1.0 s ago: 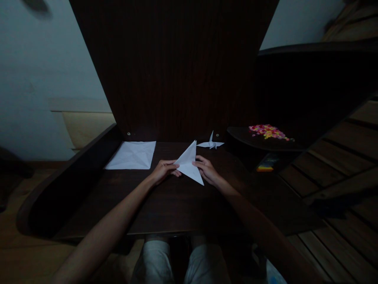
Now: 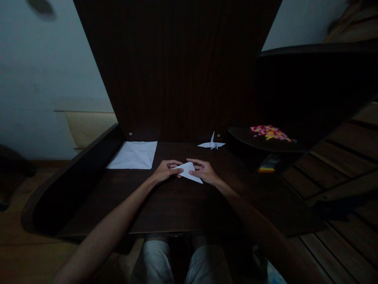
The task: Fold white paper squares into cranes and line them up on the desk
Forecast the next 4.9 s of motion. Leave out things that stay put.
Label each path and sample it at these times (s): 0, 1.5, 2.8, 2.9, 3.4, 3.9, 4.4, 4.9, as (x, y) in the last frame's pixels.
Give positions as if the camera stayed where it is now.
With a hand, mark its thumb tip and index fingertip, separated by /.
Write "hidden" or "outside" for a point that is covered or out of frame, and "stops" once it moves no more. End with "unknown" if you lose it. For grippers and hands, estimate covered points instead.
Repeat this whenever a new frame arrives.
left hand: (183, 170)/(183, 164) (181, 178)/(189, 169) (191, 191)/(190, 169) (190, 187)/(189, 169) (183, 172)/(188, 163) (178, 164)/(181, 155) (183, 169)/(184, 160) (189, 174)/(186, 157)
right hand: (190, 172)/(187, 160) (188, 172)/(186, 162) (187, 173)/(185, 163) (187, 173)/(185, 163) (191, 183)/(186, 164) (191, 163)/(190, 164) (190, 163)/(190, 160) (188, 166)/(191, 159)

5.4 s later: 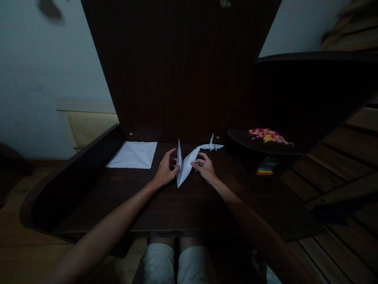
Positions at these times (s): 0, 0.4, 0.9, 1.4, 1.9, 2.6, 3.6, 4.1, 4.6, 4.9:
white origami paper being folded: (185, 167) (183, 169) (185, 162) (181, 162) (182, 164) (182, 168) (184, 164) (192, 147) (184, 163) (184, 168)
left hand: (180, 166)/(177, 150) (171, 167)/(178, 154) (176, 163)/(173, 168) (169, 164)/(161, 147) (169, 163)/(169, 144) (176, 171)/(178, 167) (165, 157)/(170, 156) (169, 157)/(171, 153) (170, 161)/(167, 154) (170, 164)/(170, 152)
right hand: (191, 163)/(196, 155) (192, 162)/(199, 154) (198, 156)/(201, 154) (195, 165)/(203, 152) (196, 165)/(203, 152) (199, 163)/(198, 152) (201, 161)/(198, 160) (208, 152)/(207, 152) (199, 160)/(199, 158) (198, 162)/(198, 159)

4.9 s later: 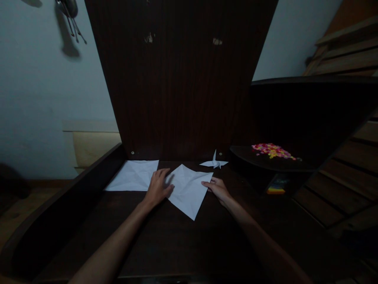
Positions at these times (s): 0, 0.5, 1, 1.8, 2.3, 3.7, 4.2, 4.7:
white origami paper being folded: (188, 189) (185, 188) (182, 181) (181, 184) (186, 187) (187, 196) stops
left hand: (173, 185)/(172, 171) (186, 202)/(189, 193) (185, 198)/(187, 188) (188, 205)/(192, 191) (186, 199)/(191, 193) (182, 192)/(185, 182) (182, 195)/(181, 178) (181, 197)/(183, 178)
right hand: (202, 182)/(202, 179) (200, 185)/(200, 178) (198, 192)/(193, 188) (194, 196)/(193, 196) (195, 190)/(196, 189) (198, 192)/(196, 191) (198, 190)/(195, 188) (193, 197)/(186, 193)

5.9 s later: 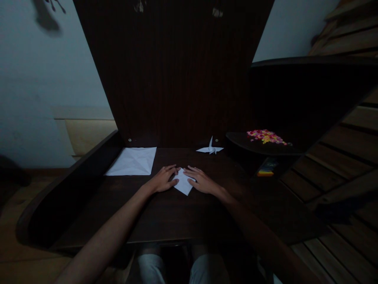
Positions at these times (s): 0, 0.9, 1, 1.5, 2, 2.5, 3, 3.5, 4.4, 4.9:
left hand: (178, 181)/(180, 176) (175, 179)/(185, 176) (175, 179)/(185, 177) (182, 185)/(187, 178) (183, 188)/(189, 182) (184, 188)/(187, 178) (184, 184)/(179, 163) (180, 178)/(178, 172) (181, 176)/(184, 173) (183, 181)/(186, 175)
right hand: (188, 181)/(181, 172) (194, 176)/(187, 176) (193, 176)/(186, 175) (191, 172)/(188, 165) (189, 175)/(189, 174) (190, 175)/(187, 176) (189, 177)/(185, 176) (187, 180)/(182, 175) (186, 184)/(180, 175) (191, 177)/(185, 173)

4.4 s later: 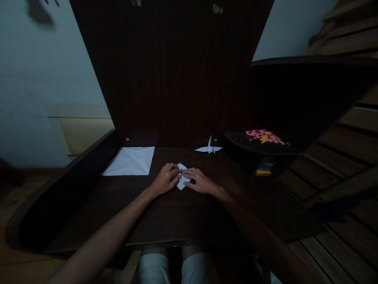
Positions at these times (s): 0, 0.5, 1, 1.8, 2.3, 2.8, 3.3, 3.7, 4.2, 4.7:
white origami paper being folded: (181, 177) (183, 177) (183, 177) (184, 177) (184, 177) (185, 178) (186, 171) (186, 170) (186, 175) (187, 178)
left hand: (180, 176)/(182, 173) (181, 181)/(184, 175) (183, 183)/(185, 176) (182, 184)/(185, 178) (179, 181)/(186, 176) (182, 189)/(186, 171) (180, 175)/(184, 172) (179, 169)/(181, 168) (181, 175)/(183, 171) (179, 176)/(183, 170)
right hand: (184, 184)/(179, 175) (189, 177)/(184, 173) (190, 176)/(184, 174) (192, 179)/(184, 175) (191, 177)/(185, 175) (190, 172)/(186, 173) (195, 171)/(188, 168) stops

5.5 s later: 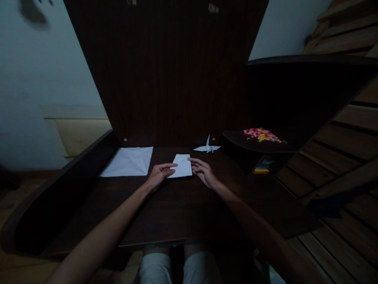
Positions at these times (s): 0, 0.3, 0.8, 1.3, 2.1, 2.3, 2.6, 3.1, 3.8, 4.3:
white origami paper being folded: (182, 166) (182, 167) (182, 168) (184, 168) (183, 174) (184, 177) (183, 175) (181, 173) (183, 181) (184, 184)
left hand: (176, 171)/(177, 165) (176, 172)/(177, 166) (178, 173)/(178, 167) (181, 178)/(183, 171) (183, 183)/(183, 177) (184, 186)/(184, 181) (183, 183)/(183, 177) (180, 172)/(178, 165) (179, 173)/(182, 169) (182, 174)/(183, 172)
right hand: (195, 170)/(189, 160) (190, 172)/(187, 166) (188, 178)/(186, 170) (189, 168)/(189, 164) (187, 173)/(189, 160) (186, 174)/(188, 161) (187, 173)/(188, 161) (187, 173)/(188, 161) (186, 174)/(183, 169) (188, 173)/(185, 173)

